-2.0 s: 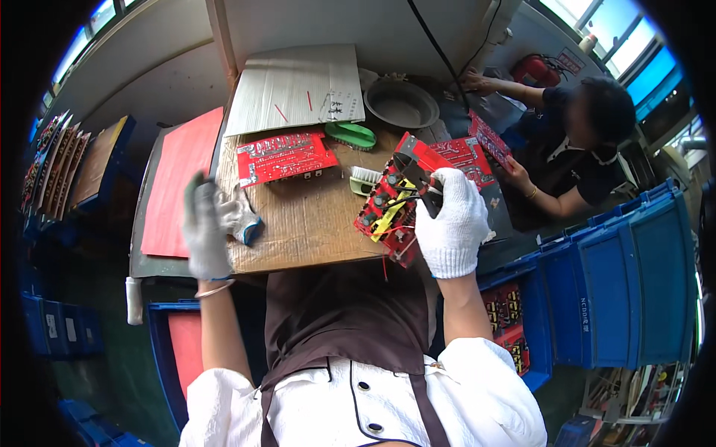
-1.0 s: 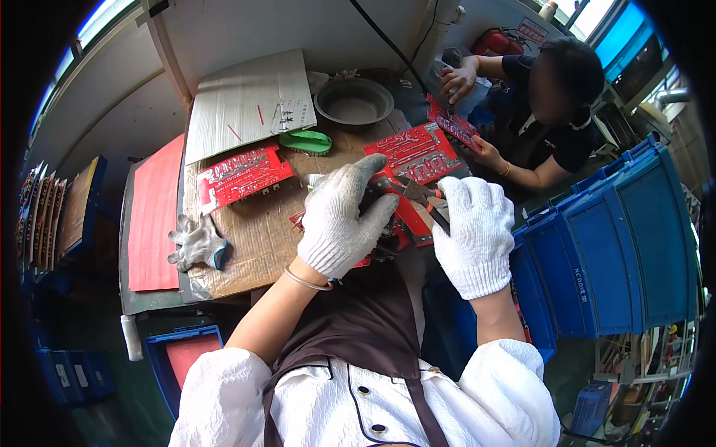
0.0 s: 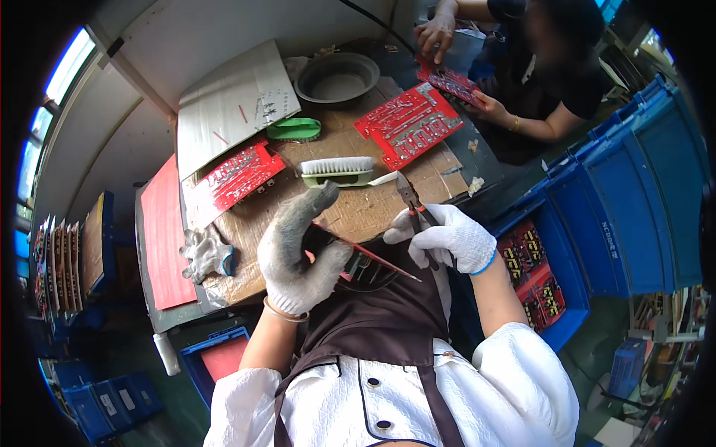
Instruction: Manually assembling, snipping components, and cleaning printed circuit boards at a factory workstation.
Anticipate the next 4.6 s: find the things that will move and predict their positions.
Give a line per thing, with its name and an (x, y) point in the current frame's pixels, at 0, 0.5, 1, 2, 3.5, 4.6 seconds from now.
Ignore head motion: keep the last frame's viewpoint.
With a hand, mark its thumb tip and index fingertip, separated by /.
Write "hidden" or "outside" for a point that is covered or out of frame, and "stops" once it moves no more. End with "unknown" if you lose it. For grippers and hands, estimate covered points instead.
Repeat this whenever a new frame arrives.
red circuit board: (356, 257) (352, 242) (357, 242) (355, 249) (361, 206) (277, 250)
red and black cutting pliers: (416, 212) (485, 205) (509, 186) (484, 203) (457, 226) (485, 206)
left hand: (337, 242)/(314, 194) (320, 221)/(301, 173) (320, 224)/(302, 173) (325, 232)/(303, 186) (341, 180)/(322, 146) (208, 244)/(223, 206)
right hand: (418, 244)/(397, 228) (493, 218)/(496, 205) (514, 199)/(516, 189) (496, 228)/(493, 199) (478, 239)/(459, 200) (491, 227)/(491, 203)

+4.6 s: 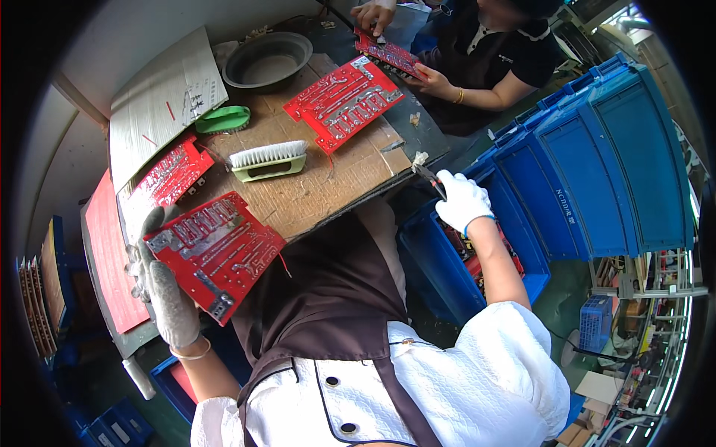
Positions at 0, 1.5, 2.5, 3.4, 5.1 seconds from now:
red circuit board: (215, 255) (239, 244) stops
red and black cutting pliers: (434, 182) (397, 181) (282, 210) (278, 204) (276, 199)
left hand: (143, 262)/(155, 214) (181, 268)/(188, 254) (188, 270)/(195, 256) (188, 265)/(193, 252) (187, 263)/(192, 249)
right hand: (441, 204)/(441, 179) (394, 205)/(390, 169) (310, 218)/(271, 195) (306, 209)/(264, 190) (303, 197)/(259, 185)

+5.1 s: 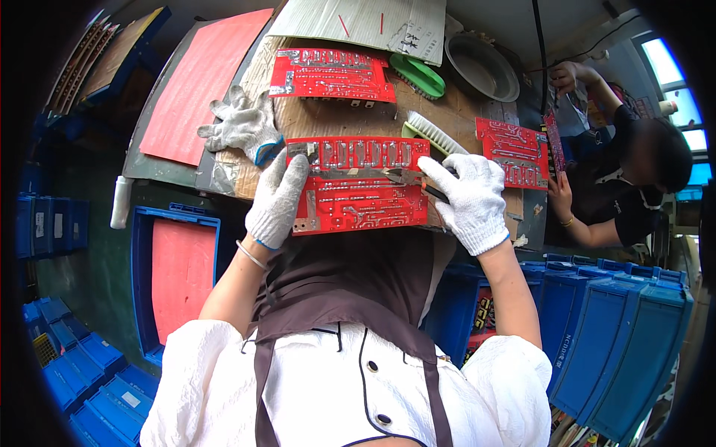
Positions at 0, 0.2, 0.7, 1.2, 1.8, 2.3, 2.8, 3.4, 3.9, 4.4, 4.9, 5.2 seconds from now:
red circuit board: (358, 186) (358, 185) (357, 185) (343, 179) (357, 184) stops
red and black cutting pliers: (421, 182) (420, 179) (429, 171) (529, 282) (528, 266) (396, 195) (395, 196) (393, 194) (393, 192) (394, 192) (393, 193) (395, 203)
left hand: (298, 159)/(304, 150) (298, 159)/(303, 151) (296, 159)/(300, 152) (277, 154)/(286, 149) (297, 160)/(297, 146) unknown
right hand: (438, 200)/(423, 162) (439, 190)/(423, 156) (444, 190)/(428, 160) (520, 289)/(534, 273) (515, 286)/(528, 255) (408, 219)/(403, 175) (407, 221)/(400, 175) (410, 218)/(396, 176) (409, 217)/(399, 174) (409, 215)/(399, 174) (407, 218)/(396, 176) (406, 219)/(402, 184)

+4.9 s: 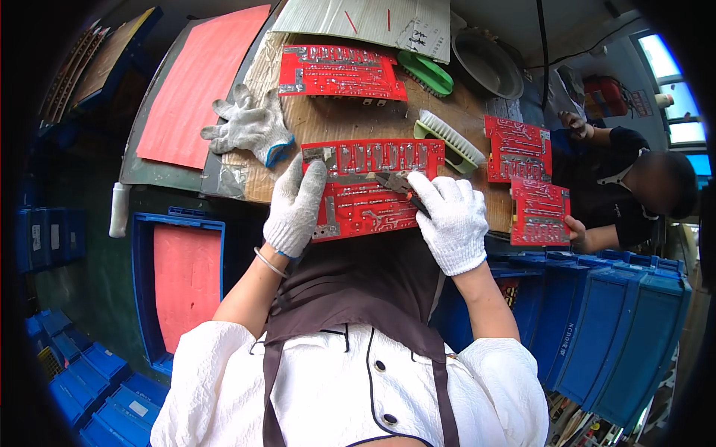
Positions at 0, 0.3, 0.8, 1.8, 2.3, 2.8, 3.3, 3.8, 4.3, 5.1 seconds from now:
red circuit board: (369, 189) (368, 188) (350, 176) (371, 185) stops
red and black cutting pliers: (407, 192) (411, 202) (522, 286) (525, 275) (414, 202) (400, 203) stops
left hand: (315, 167)/(314, 155) (314, 165)/(311, 155) (288, 154)/(295, 148) (318, 167)/(315, 152) (315, 162)/(317, 153) (316, 167)/(320, 157) stops
right hand: (421, 217)/(412, 176) (421, 218)/(418, 184) (513, 294)/(527, 281) (512, 288)/(526, 270) (422, 225)/(423, 184) (405, 223)/(411, 187) stops

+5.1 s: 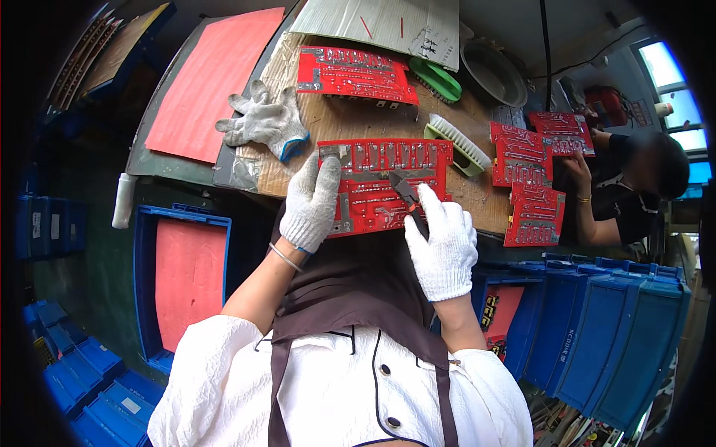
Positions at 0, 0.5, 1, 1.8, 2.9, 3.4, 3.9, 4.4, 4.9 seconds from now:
red circuit board: (383, 187) (381, 186) (381, 178) (381, 166) (387, 179) (384, 174) (362, 164) (356, 161) (380, 170)
red and black cutting pliers: (411, 202) (409, 202) (404, 201) (402, 186) (399, 137) (502, 227) (522, 274) (522, 262) (515, 270)
left hand: (331, 163)/(334, 157) (330, 162)/(333, 157) (322, 153)/(309, 139) (316, 132)/(299, 110) (347, 176)/(334, 138) (333, 161)/(327, 136) (301, 132)/(300, 127) (295, 133)/(291, 122) (315, 146)/(309, 136)
right hand: (409, 224)/(422, 190) (411, 223)/(421, 189) (404, 223)/(413, 186) (405, 206)/(408, 165) (425, 154)/(403, 120) (495, 234)/(510, 218) (517, 283)/(527, 277) (520, 272)/(531, 264) (508, 278)/(518, 267)

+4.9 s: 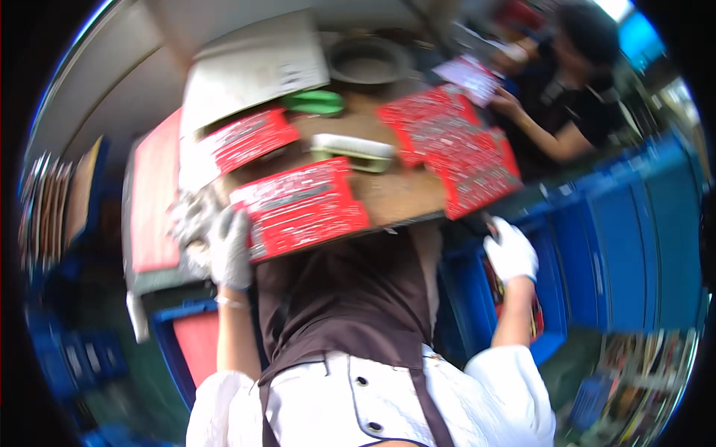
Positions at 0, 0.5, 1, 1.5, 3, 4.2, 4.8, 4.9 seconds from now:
red circuit board: (299, 208) (292, 214) (293, 214) (292, 215) (277, 217) (283, 215) (275, 214) (281, 211)
red and black cutting pliers: (492, 229) (403, 220) (392, 210) (404, 203) (371, 188) stops
pale green brush with white bristles: (352, 153) (352, 153) (352, 153) (352, 153) (364, 71) (265, 235) (253, 258) (245, 227)
left hand: (239, 216)/(235, 208) (240, 221)/(247, 210) (241, 220)/(248, 211) (248, 222)/(251, 213) (219, 236)/(226, 230) (239, 248)/(268, 235) (225, 265)/(255, 230) (228, 261)/(263, 231)
right hand: (488, 241)/(495, 224) (405, 246)/(411, 211) (398, 232)/(408, 199) (407, 226)/(417, 199) (366, 68)/(367, 46) (273, 229)/(258, 208) (265, 242)/(249, 223) (264, 220)/(250, 202)

